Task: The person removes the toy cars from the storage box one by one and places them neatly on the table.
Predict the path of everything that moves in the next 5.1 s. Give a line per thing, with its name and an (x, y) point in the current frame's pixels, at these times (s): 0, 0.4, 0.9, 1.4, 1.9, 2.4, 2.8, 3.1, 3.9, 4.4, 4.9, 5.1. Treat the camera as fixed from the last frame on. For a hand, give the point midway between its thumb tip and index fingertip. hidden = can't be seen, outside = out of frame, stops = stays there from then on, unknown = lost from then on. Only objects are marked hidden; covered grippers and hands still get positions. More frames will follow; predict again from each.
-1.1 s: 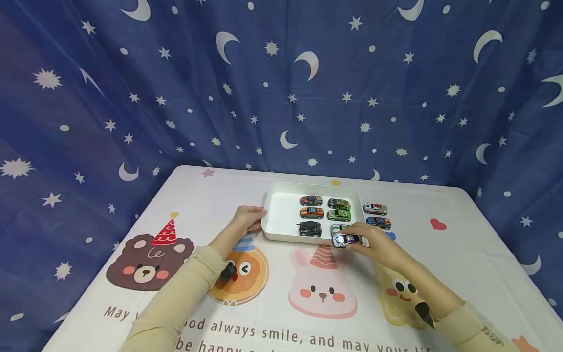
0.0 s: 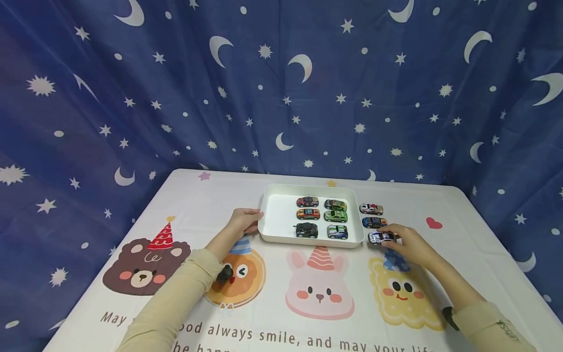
right hand: (379, 237) (374, 238) (374, 239) (375, 239) (375, 238) (374, 229) (369, 222) (359, 215) (332, 206) (322, 198) (311, 196) (308, 195)

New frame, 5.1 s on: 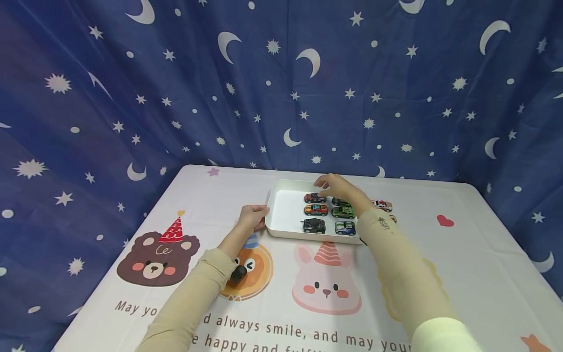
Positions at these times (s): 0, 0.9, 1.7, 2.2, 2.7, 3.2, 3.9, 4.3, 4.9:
red and black toy car: (315, 198) (313, 197) (314, 196) (315, 195) (326, 195) (341, 195) (365, 197) (379, 201) (403, 206)

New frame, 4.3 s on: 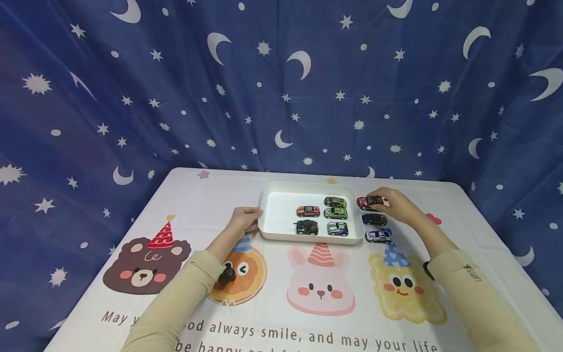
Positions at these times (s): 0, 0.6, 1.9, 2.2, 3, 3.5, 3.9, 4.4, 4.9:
red and black toy car: (370, 201) (393, 205) (396, 208) stops
right hand: (369, 201) (391, 205) (397, 209) (396, 209) (379, 198) (354, 199) (335, 204) (319, 203) (306, 203)

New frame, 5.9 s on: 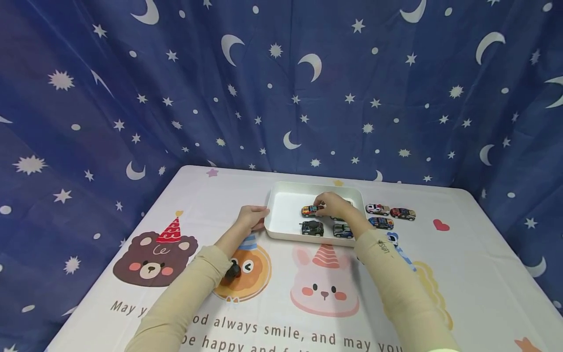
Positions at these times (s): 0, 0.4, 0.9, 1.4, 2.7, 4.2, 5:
orange toy car: (312, 210) (313, 209) (317, 205) (320, 208) (341, 215) (411, 226) (408, 226)
right hand: (314, 212) (315, 210) (318, 207) (321, 209) (343, 215) (412, 224) (411, 225)

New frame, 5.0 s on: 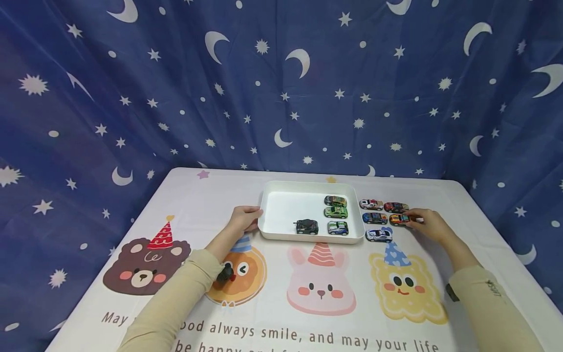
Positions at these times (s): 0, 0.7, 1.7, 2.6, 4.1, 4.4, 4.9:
right hand: (404, 219) (403, 220) (405, 217) (389, 212) (324, 218) (316, 219) (307, 222)

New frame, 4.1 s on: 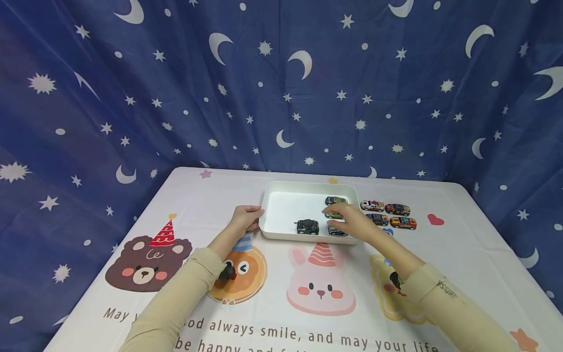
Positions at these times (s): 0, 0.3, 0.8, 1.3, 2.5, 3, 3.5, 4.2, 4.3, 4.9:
dark green toy tank: (308, 227) (308, 227) (308, 227) (308, 225) (315, 223) (326, 224) (340, 227) (369, 230) (375, 232) (397, 236)
right hand: (324, 218) (317, 219) (307, 222) (306, 226) (314, 225) (325, 224) (340, 227) (369, 232) (374, 233) (396, 238)

